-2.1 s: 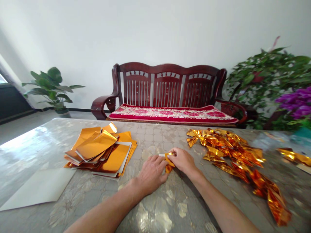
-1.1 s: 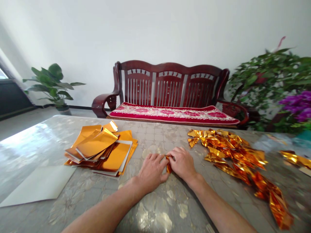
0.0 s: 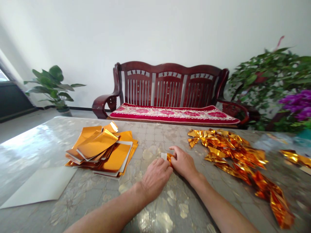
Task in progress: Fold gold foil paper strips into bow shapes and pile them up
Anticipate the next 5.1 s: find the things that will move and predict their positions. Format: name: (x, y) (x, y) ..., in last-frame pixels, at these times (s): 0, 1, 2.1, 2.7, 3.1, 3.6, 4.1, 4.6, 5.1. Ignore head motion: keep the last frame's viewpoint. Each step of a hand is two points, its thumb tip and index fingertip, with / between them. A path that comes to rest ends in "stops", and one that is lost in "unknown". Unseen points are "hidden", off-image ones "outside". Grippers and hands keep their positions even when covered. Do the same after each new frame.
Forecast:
folded gold foil paper: (168, 158) (162, 153) stops
left hand: (170, 173)/(170, 172) (160, 160)/(159, 161) (162, 160)/(161, 160) (160, 158)/(159, 160) (160, 159)/(159, 160) (160, 158)/(159, 159) (159, 159)/(159, 160) (159, 157)/(159, 161) (158, 155)/(157, 159)
right hand: (174, 157)/(170, 149) (172, 156)/(167, 154) (168, 160)/(166, 160) stops

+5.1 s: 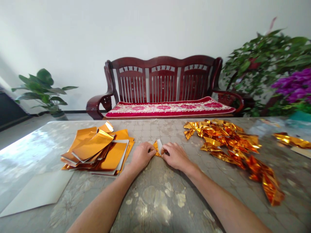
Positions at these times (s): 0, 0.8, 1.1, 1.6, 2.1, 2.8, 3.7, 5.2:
folded gold foil paper: (158, 148) (158, 148) (158, 148) (158, 148) (158, 151) (157, 152) (157, 155) (157, 155)
right hand: (163, 155)/(162, 154) (162, 155)/(158, 155) (163, 155)/(159, 159) (165, 158)/(162, 162) (164, 152)/(165, 149) (161, 154)/(164, 151) (166, 152)/(164, 153) (167, 152)/(163, 155)

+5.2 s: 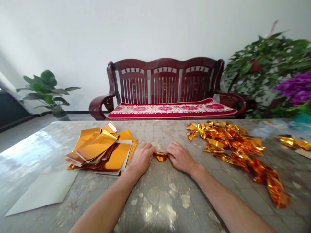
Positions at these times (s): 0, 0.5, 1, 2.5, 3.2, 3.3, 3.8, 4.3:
folded gold foil paper: (161, 156) (161, 156) (161, 156) (162, 153) (163, 153) (163, 149) (162, 146) (162, 146)
left hand: (152, 152)/(154, 155) (150, 154)/(154, 156) (154, 153)/(152, 155) (160, 153)/(161, 155) (161, 152)/(161, 155) (159, 150)/(160, 152) (159, 151)/(162, 151) (162, 153)/(162, 154)
right hand: (170, 153)/(166, 156) (172, 155)/(166, 158) (167, 154)/(168, 156) (164, 153)/(163, 154) (165, 151)/(164, 152) (167, 148)/(165, 146) (166, 144)/(166, 152) (165, 145)/(166, 148)

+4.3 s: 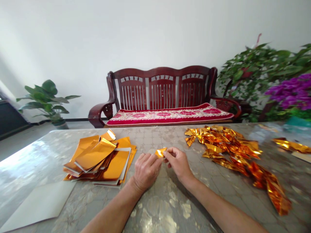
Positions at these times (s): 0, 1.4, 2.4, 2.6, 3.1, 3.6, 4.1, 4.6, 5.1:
folded gold foil paper: (161, 153) (162, 164) (162, 164) (160, 160) (154, 154) (154, 153) (157, 153) (160, 152) (160, 156)
left hand: (160, 160)/(161, 161) (158, 152)/(157, 160) (160, 158)/(158, 161) (157, 154)/(155, 157) (150, 148)/(148, 152) (150, 148)/(149, 152) (151, 150)/(147, 152) (155, 153)/(151, 153) (160, 155)/(163, 150)
right hand: (163, 151)/(165, 154) (163, 156)/(161, 159) (161, 159)/(160, 161) (162, 158)/(160, 157) (164, 154)/(163, 151) (165, 153)/(162, 152) (167, 150)/(168, 147) (168, 149)/(168, 152) (163, 154)/(162, 157)

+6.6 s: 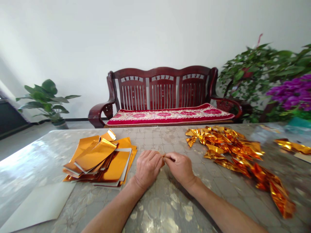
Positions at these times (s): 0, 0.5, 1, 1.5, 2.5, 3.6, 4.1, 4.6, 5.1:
folded gold foil paper: (162, 159) (162, 160) (161, 161) (162, 165) (161, 166) (167, 152) (165, 154) stops
left hand: (162, 157)/(161, 161) (161, 156)/(160, 160) (161, 156)/(162, 160) (164, 156)/(164, 162) (161, 156)/(163, 162) (150, 150)/(153, 151) (158, 154)/(159, 154) (159, 154)/(153, 148) (160, 154)/(156, 148)
right hand: (166, 158)/(163, 161) (164, 156)/(162, 156) (166, 151)/(165, 154) (165, 153)/(164, 156) (163, 156)/(163, 157) (174, 145)/(175, 148) stops

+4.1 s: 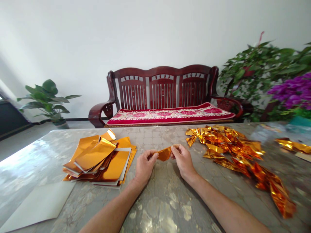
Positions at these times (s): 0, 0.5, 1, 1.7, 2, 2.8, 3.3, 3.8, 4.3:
left hand: (157, 154)/(159, 153) (158, 153)/(152, 148) (159, 153)/(155, 148) (154, 151)/(152, 153) (154, 151)/(152, 152) (156, 151)/(154, 151) (153, 151)/(153, 155) (154, 152)/(151, 155) (152, 150)/(152, 157)
right hand: (171, 145)/(172, 149) (171, 146)/(172, 149) (172, 145)/(172, 148) (168, 148)/(170, 150) (168, 149)/(170, 151) (169, 149)/(171, 151) (169, 153)/(169, 151) stops

